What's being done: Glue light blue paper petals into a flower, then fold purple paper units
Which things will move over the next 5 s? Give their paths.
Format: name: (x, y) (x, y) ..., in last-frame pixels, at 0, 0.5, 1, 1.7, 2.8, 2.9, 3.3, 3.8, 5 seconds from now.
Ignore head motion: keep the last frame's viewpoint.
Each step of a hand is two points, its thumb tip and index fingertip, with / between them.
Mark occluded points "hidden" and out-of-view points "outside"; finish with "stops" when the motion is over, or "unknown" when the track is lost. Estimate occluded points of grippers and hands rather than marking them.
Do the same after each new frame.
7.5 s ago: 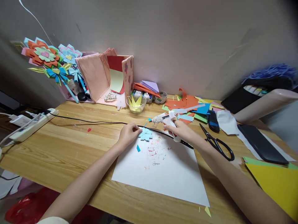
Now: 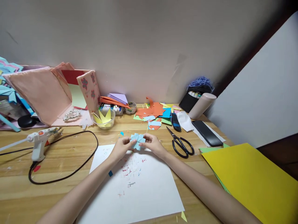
light blue paper flower: (138, 141) (137, 142) (137, 141) (136, 142) (135, 144) (135, 144) (133, 141) (134, 142) (119, 120)
left hand: (138, 140)/(137, 143) (138, 141)/(136, 146) (138, 142)/(138, 143) (137, 142)/(136, 144) (138, 144)/(136, 147) (138, 143)/(136, 148) (136, 141)/(134, 144) (130, 137)/(135, 143) (130, 136)/(132, 144)
right hand: (139, 143)/(139, 140) (138, 141)/(142, 144) (139, 140)/(143, 144) (138, 143)/(140, 145) (139, 142)/(140, 146) (139, 141)/(140, 146) (144, 136)/(143, 140) (140, 140)/(141, 142) (144, 112)/(140, 111)

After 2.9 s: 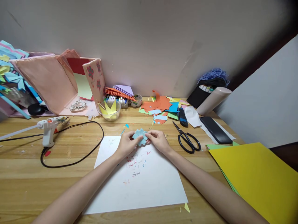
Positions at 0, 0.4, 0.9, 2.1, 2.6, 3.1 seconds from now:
light blue paper flower: (140, 136) (139, 133) (140, 134) (124, 112) stops
left hand: (143, 136)/(141, 140) (142, 133)/(139, 137) (136, 129)/(140, 135) stops
right hand: (145, 134)/(145, 139) (150, 129)/(148, 133) (145, 133)/(146, 134) (151, 105)/(146, 104) (126, 94)/(127, 93) (130, 95)/(129, 97)

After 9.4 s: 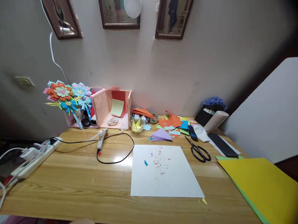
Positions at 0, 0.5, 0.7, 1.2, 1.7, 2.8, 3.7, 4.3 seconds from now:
single purple folding paper: hidden hidden hidden (162, 131) (157, 141) (156, 144) (159, 141) (160, 141)

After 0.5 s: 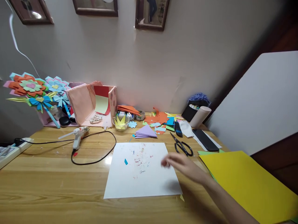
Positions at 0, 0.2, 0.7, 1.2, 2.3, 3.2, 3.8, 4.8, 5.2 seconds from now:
single purple folding paper: hidden hidden (146, 128) (139, 138) (138, 141) (141, 137) stops
right hand: (170, 158)/(166, 160) (156, 132)/(155, 131) (151, 131)/(151, 131) (143, 147)/(141, 139) (145, 143)/(137, 141) (146, 137)/(148, 139) (146, 137)/(147, 138) (148, 135)/(149, 132) (147, 135)/(148, 134)

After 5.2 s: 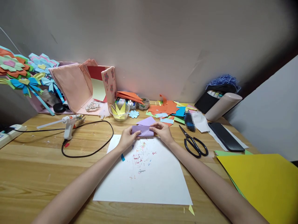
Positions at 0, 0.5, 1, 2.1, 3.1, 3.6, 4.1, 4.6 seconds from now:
single purple folding paper: (143, 131) (143, 132) (143, 137) (144, 136) (143, 134) (142, 132) (140, 138) (140, 138)
left hand: (142, 131)/(141, 129) (142, 129)/(141, 130) (143, 135)/(142, 135) stops
right hand: (149, 128)/(151, 127) (149, 128)/(151, 127) (148, 131)/(150, 131) (149, 130)/(149, 130) (150, 126)/(148, 127) (141, 135)/(142, 135) (143, 132)/(144, 137) (144, 130)/(145, 135)

